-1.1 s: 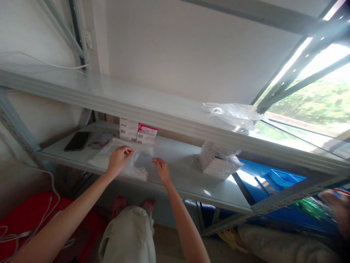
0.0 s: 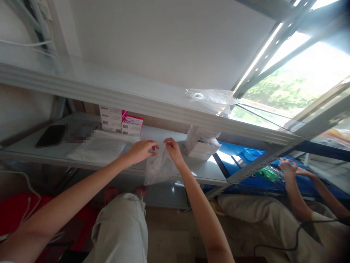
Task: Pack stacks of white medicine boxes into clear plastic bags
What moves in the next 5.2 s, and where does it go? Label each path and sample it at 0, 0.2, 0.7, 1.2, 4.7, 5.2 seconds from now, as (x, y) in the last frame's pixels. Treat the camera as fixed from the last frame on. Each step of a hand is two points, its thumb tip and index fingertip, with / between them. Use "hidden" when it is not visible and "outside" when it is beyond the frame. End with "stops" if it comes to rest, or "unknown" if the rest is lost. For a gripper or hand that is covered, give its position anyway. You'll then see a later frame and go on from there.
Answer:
clear plastic bag: (160, 165) (164, 172) (154, 176) (158, 184) (160, 163) (155, 165)
left hand: (155, 154)/(157, 151) (151, 150)/(151, 152) (150, 155)/(155, 151) (163, 168)/(161, 154) (147, 175)/(157, 159) (144, 172)/(150, 165)
right hand: (166, 146)/(164, 144) (163, 151)/(162, 147) (166, 161)/(156, 154) (168, 161)/(158, 156) (166, 169)/(161, 159) unknown

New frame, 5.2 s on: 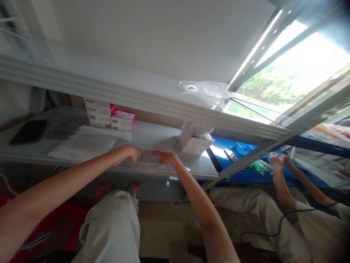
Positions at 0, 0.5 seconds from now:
clear plastic bag: (147, 161) (154, 161)
left hand: (135, 168)/(141, 161) (147, 165)/(153, 152)

